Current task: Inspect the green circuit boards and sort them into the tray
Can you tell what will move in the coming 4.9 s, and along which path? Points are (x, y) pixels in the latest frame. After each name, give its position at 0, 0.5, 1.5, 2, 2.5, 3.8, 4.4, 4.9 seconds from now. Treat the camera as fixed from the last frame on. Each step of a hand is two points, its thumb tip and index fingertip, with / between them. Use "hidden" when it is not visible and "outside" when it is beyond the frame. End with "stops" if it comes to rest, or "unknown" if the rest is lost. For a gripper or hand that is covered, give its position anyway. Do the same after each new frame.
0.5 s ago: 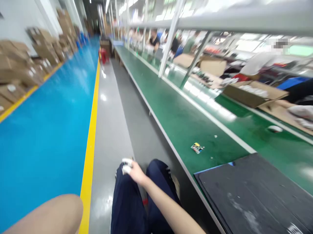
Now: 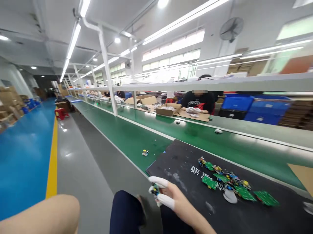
green circuit board: (156, 193) (227, 167) (228, 183) (222, 207) (216, 188) (214, 193) stops
gray putty lump: (230, 195) (230, 195) (232, 195) (232, 194) (232, 196) (230, 195) (223, 195) hidden
right hand: (155, 196)/(148, 179) (233, 164)/(223, 160) (237, 175)/(223, 177) (238, 190)/(235, 193) (234, 196)/(231, 180) (233, 195)/(226, 185) (223, 193)/(219, 194) (229, 186)/(222, 179)

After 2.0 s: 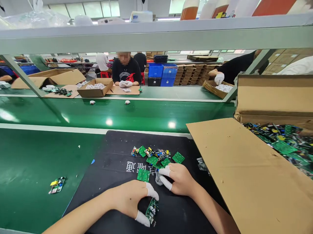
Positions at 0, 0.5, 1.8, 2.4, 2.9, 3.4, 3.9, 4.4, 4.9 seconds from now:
green circuit board: (152, 211) (147, 180) (146, 188) stops
gray putty lump: (159, 178) (159, 176) (157, 183) (153, 181) hidden hidden hidden hidden hidden
left hand: (151, 229)/(156, 201) (143, 187)/(149, 172) (143, 191)/(147, 181) stops
right hand: (162, 176)/(160, 176) (160, 178)/(157, 160) (159, 183)/(153, 179) (153, 183)/(150, 185) (155, 176)/(149, 173) (158, 172)/(152, 170) (154, 177)/(149, 175) stops

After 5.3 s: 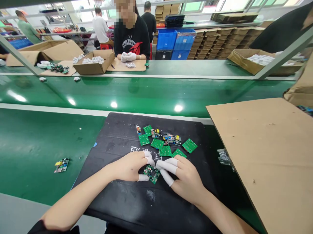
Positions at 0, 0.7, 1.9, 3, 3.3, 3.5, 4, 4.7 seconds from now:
gray putty lump: hidden hidden (166, 168) (158, 170) (169, 167) stops
left hand: (148, 176)/(151, 167) (144, 169)/(156, 167) (148, 177)/(150, 165) stops
right hand: (163, 166)/(156, 163) (165, 168)/(159, 169) (169, 174)/(161, 161) (162, 180)/(152, 175) (164, 172)/(152, 165) (163, 175)/(151, 169) (164, 174)/(151, 169) (164, 172)/(152, 166)

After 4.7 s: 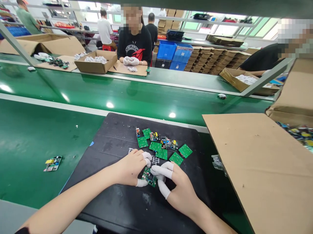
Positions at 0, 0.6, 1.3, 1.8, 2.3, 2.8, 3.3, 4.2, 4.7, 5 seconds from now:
green circuit board: (149, 177) (150, 177) (151, 183) (159, 177) (163, 188) (160, 185) (166, 187) (163, 194) stops
left hand: (146, 181)/(147, 167) (145, 182)/(147, 167) (143, 187)/(149, 172) (153, 185)/(148, 173) (161, 199)/(157, 180) (153, 181)/(158, 182) (160, 199)/(168, 182) (163, 209)/(174, 181) stops
right hand: (162, 175)/(151, 169) (166, 171)/(157, 162) (160, 168)/(153, 165) (164, 176)/(167, 195) (168, 181)/(174, 206) (161, 190)/(153, 179) (167, 188)/(157, 175) (163, 200)/(155, 192) (164, 199)/(161, 196) (164, 195)/(162, 196)

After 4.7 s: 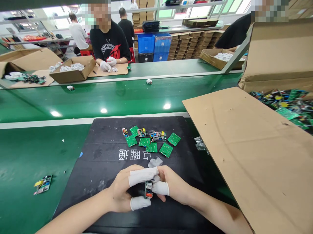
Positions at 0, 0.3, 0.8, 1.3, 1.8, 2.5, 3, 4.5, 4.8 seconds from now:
green circuit board: (149, 189) (149, 186) (144, 178) (133, 162) (134, 163) (133, 161) (136, 163) (148, 177) (138, 173)
gray putty lump: (156, 162) (156, 162) (156, 162) (156, 162) (152, 162) (149, 161) stops
left hand: (149, 202)/(154, 172) (148, 201)/(153, 171) (142, 192)/(143, 163) (132, 167)/(129, 148) (134, 168)/(133, 151) (130, 164)/(129, 147) (135, 175)/(131, 150) (140, 220)/(148, 206) (137, 180)/(133, 172)
right hand: (153, 191)/(150, 189) (153, 188)/(151, 189) (148, 184)/(143, 181) (160, 166)/(152, 156) (159, 164)/(151, 161) (153, 157)/(149, 159) (156, 156)/(150, 151) (155, 169)/(151, 165) (159, 155)/(157, 151)

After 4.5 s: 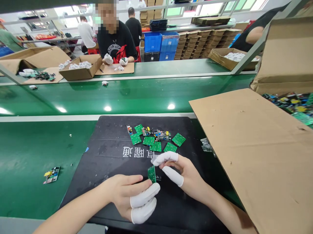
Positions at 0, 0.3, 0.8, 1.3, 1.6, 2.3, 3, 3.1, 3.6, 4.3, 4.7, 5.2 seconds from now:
green circuit board: (153, 175) (143, 170) (131, 177) (106, 180) (45, 161) (36, 177) stops
green circuit board: (170, 148) (170, 148) (170, 148) (170, 148) (170, 148) (170, 148) (172, 147) (166, 157) (148, 178) stops
left hand: (144, 215)/(152, 203) (141, 177)/(138, 168) (117, 175)/(128, 155) (114, 185)/(95, 200) (53, 162)/(38, 162) (47, 170)/(19, 169) (145, 169)/(148, 155) (144, 175)/(144, 157) (149, 196)/(147, 166) (148, 190)/(148, 163) (152, 183)/(148, 166) (151, 185)/(147, 168)
right hand: (160, 167)/(156, 163) (164, 154)/(162, 150) (161, 157)/(159, 153) (160, 158)/(153, 152) (163, 151)/(159, 144) (172, 151)/(171, 140) (169, 155)/(166, 143) (167, 161)/(157, 152) (156, 176)/(149, 184) (154, 181)/(148, 188) (151, 182)/(139, 170) (149, 185)/(137, 173)

